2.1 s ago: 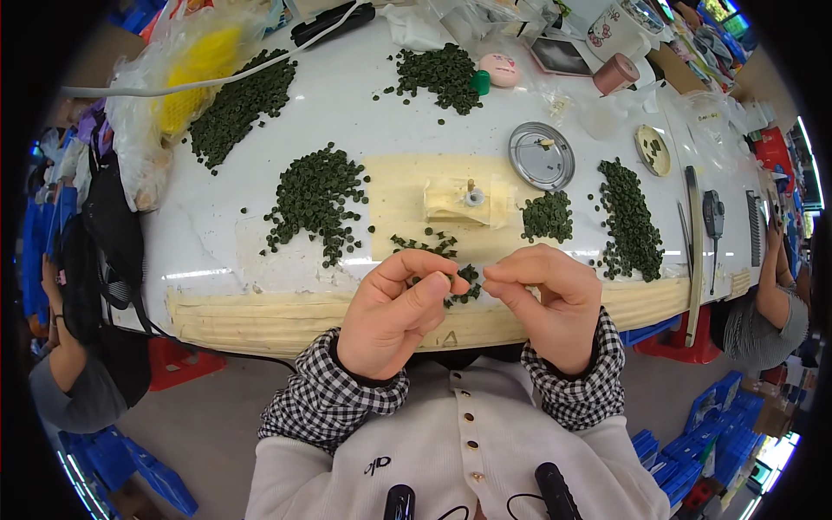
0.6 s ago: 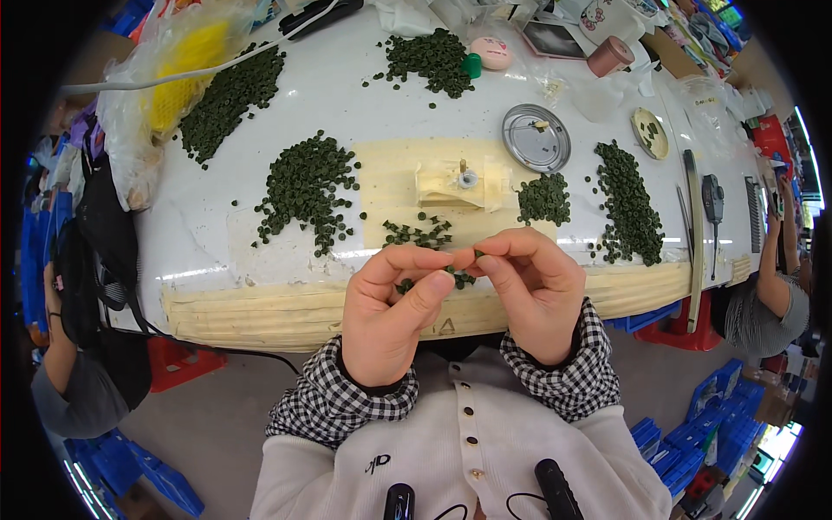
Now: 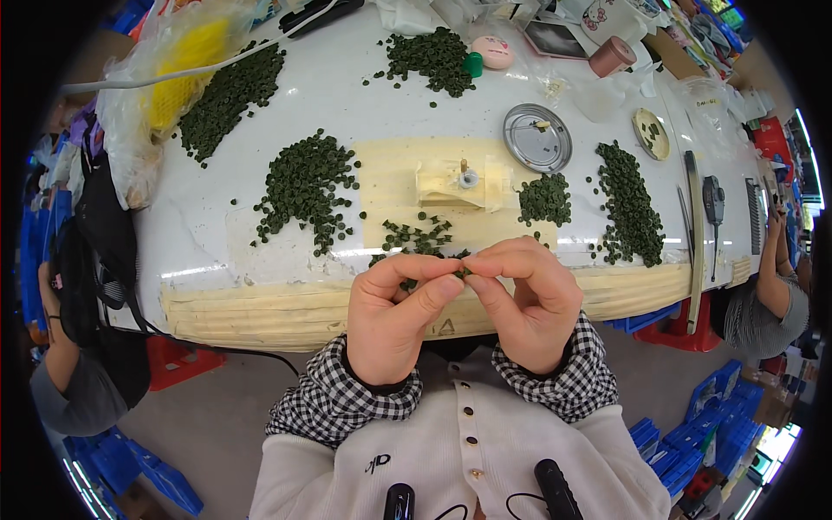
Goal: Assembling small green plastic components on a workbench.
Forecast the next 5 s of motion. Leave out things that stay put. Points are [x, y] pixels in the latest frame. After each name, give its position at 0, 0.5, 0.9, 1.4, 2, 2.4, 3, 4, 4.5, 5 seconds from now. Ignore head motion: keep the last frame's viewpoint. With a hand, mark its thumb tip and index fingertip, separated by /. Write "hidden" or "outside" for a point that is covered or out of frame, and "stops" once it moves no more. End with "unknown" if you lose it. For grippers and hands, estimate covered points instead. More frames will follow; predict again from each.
thin glue applicator stick: [464, 165] [464, 165] [464, 165] [464, 165] [464, 165] [464, 165] [464, 165] [470, 209] [458, 221] [470, 169]
small green plastic cone: [459, 273] [459, 272] [460, 273] [451, 260] [451, 265] [450, 270] [448, 262] [439, 233] stops
small green plastic disc: [467, 272] [465, 272] [465, 275] [455, 260] [456, 265] [454, 270] [452, 262] [443, 233] stops
left hand: [447, 287]/[446, 267] [451, 285]/[448, 265] [453, 287]/[450, 268] [443, 273]/[439, 247] [443, 279]/[444, 256] [441, 282]/[443, 262] [440, 272]/[439, 252] [429, 244]/[428, 227] stops
right hand: [473, 278]/[477, 264] [474, 282]/[474, 264] [475, 286]/[472, 265] [471, 284]/[462, 257] [469, 288]/[460, 261] [469, 291]/[459, 265] [467, 288]/[457, 259] [498, 196]/[497, 185] [466, 209]/[475, 199] [484, 166]/[494, 156]

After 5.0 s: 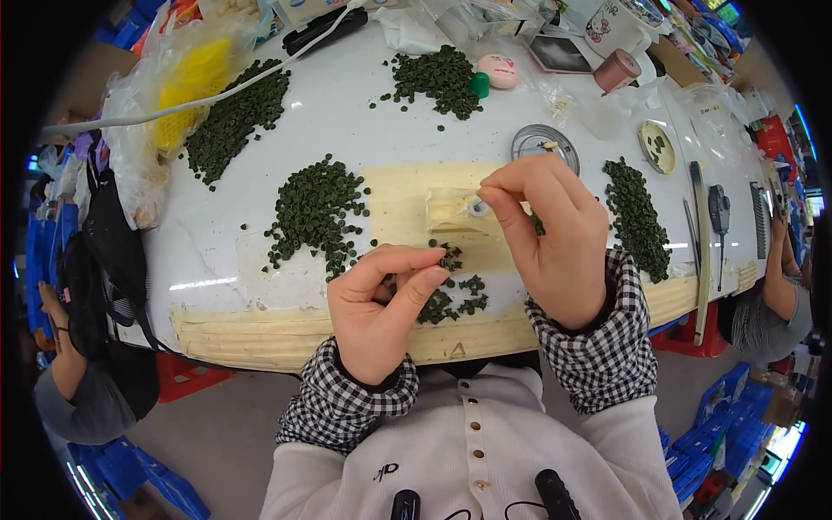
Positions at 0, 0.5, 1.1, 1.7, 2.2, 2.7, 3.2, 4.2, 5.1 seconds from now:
left hand: [436, 274]/[435, 255] [433, 270]/[430, 254] [435, 276]/[435, 258] [440, 277]/[438, 260] [437, 278]/[435, 258] [438, 278]/[437, 258] [435, 275]/[434, 258] [337, 278]/[349, 240] [428, 300]/[452, 276]
right hand: [494, 195]/[503, 185] [508, 225]/[512, 209] [476, 296]/[453, 260] [475, 293]/[452, 257] [475, 295]/[454, 260] [476, 294]/[455, 259] [484, 285]/[470, 250] [548, 308]/[555, 301] [503, 313]/[483, 295]

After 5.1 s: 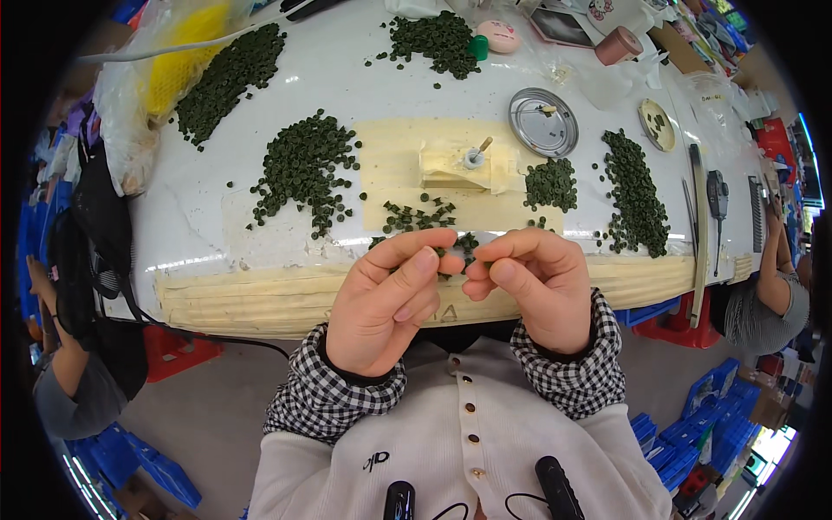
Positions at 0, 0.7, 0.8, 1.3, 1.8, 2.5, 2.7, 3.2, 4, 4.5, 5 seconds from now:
small green plastic cone: [439, 251] [443, 255] [441, 254] [454, 261] [465, 262] [456, 249] [454, 247] [449, 248] [449, 242] [450, 250] [450, 242]
small green plastic disc: [490, 265] [489, 260] [487, 258] [480, 252] [470, 260] [460, 248] [459, 247] [453, 248] [455, 241] [454, 250] [455, 242]
left hand: [419, 255]/[444, 231] [424, 264]/[437, 240] [423, 263]/[436, 237] [445, 273]/[447, 248] [453, 276]/[453, 257] [448, 267]/[447, 247] [444, 259]/[441, 238] [441, 259]/[438, 242] [435, 260]/[437, 239] [438, 259]/[437, 241] [440, 253]/[437, 236]
right hand: [499, 271]/[478, 251] [498, 266]/[476, 244] [496, 264]/[474, 244] [489, 255]/[466, 244] [478, 260]/[468, 248] [474, 260]/[464, 232] [478, 266]/[469, 227] [465, 282]/[456, 239] [472, 278]/[462, 232] [466, 285]/[458, 244] [474, 278]/[467, 232]

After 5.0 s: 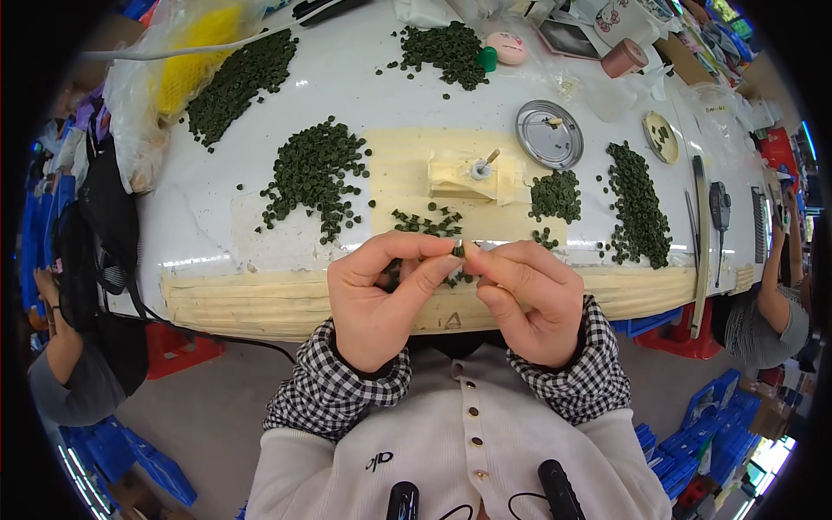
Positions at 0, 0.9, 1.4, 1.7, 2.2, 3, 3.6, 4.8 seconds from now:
thin glue applicator stick: [491, 157] [524, 178] [470, 210] [467, 211] [481, 159] stops
small green plastic cone: [456, 251] [440, 221] [446, 224] [446, 225] [445, 225] [443, 224] hidden hidden
small green plastic disc: [462, 251] [444, 221] [450, 224] [450, 225] [449, 225] [447, 225] hidden hidden
left hand: [446, 261]/[443, 244] [433, 232]/[431, 219] stops
right hand: [478, 286]/[473, 241] [548, 174]/[557, 159] [485, 195]/[487, 185] [487, 197]/[485, 189] [495, 156]/[509, 147] [477, 265]/[461, 222] [559, 234]/[556, 215] [521, 277]/[526, 265]

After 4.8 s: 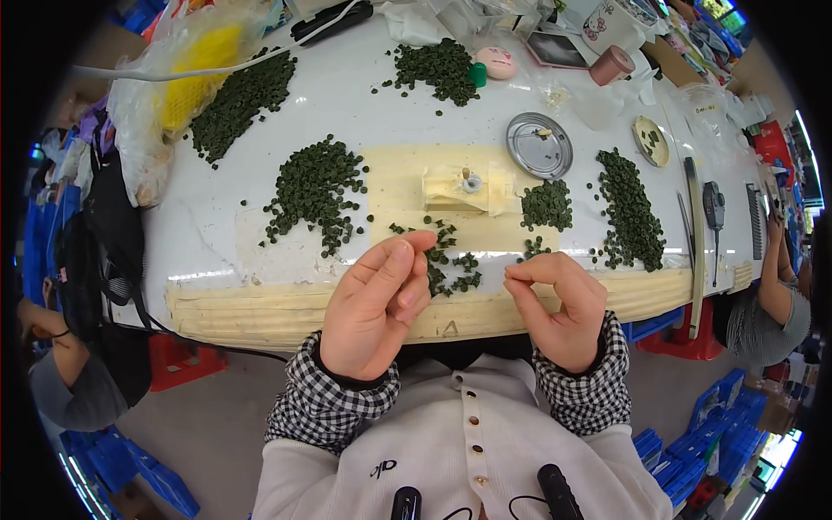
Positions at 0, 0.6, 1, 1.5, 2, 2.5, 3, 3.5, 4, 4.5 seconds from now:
small green plastic cone: hidden hidden [449, 273] [454, 278] [460, 283] [465, 286] [457, 284] [451, 263] [444, 265] [444, 273]
small green plastic disc: hidden [505, 285] [491, 291] [487, 286] [476, 286] [470, 287] [461, 284] [455, 263] [450, 265] [448, 273]
left hand: [390, 241]/[422, 243] [393, 254]/[423, 247] [427, 269]/[455, 254] [433, 280]/[455, 260] [439, 278]/[459, 278] [447, 281]/[456, 291] [441, 269]/[452, 280] [449, 277]/[444, 249] [442, 277]/[436, 251] [426, 281]/[436, 255]
right hand: [516, 284]/[519, 272] [505, 299]/[495, 273] [498, 308]/[485, 281] [490, 297]/[483, 273] [486, 293]/[478, 267] [481, 294]/[476, 271] [470, 299]/[469, 262] [467, 301]/[463, 250] [468, 302]/[460, 252] [474, 302]/[457, 269]

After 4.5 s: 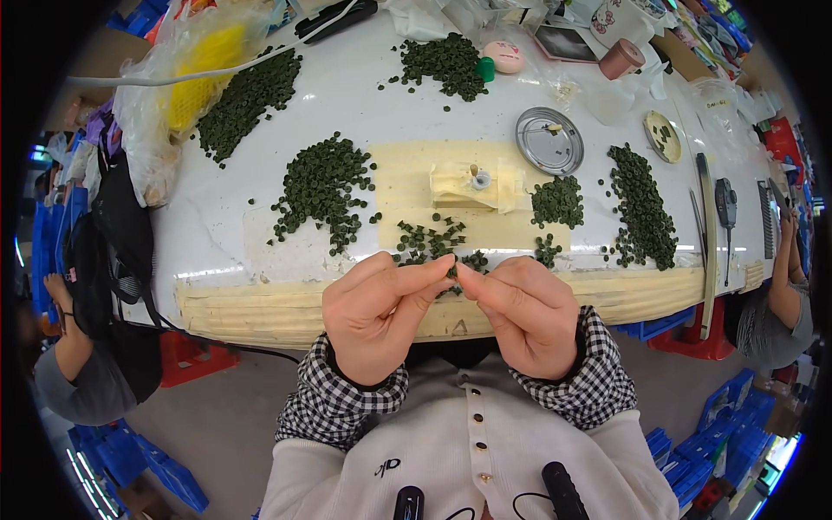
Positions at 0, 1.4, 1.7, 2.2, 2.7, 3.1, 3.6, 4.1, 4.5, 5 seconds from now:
thin glue applicator stick: [474, 170] [468, 169] [474, 203] [466, 215] [488, 172] [474, 169] stops
small green plastic cone: [451, 272] [450, 228] [451, 228] [452, 230] [449, 230] [442, 224] [439, 227] [451, 234] hidden hidden
small green plastic disc: [455, 272] [454, 228] [455, 228] [456, 230] [453, 230] [446, 224] [443, 227] [456, 233] hidden hidden
left hand: [434, 280]/[443, 254] [435, 242]/[438, 216] [436, 243]/[439, 217] [436, 243]/[437, 220] [433, 243]/[436, 217] [428, 238]/[428, 212] [425, 240]/[431, 211] [434, 249]/[439, 223] [423, 268]/[415, 256] [342, 237]/[353, 200]
right hand: [482, 301]/[464, 268] [487, 178]/[491, 161] [506, 185]/[512, 173] [485, 205]/[484, 197] [513, 159]/[517, 155] [501, 175]/[499, 148] [476, 265]/[455, 223] [493, 258]/[479, 220] [543, 263]/[550, 252] [531, 261]/[534, 254]

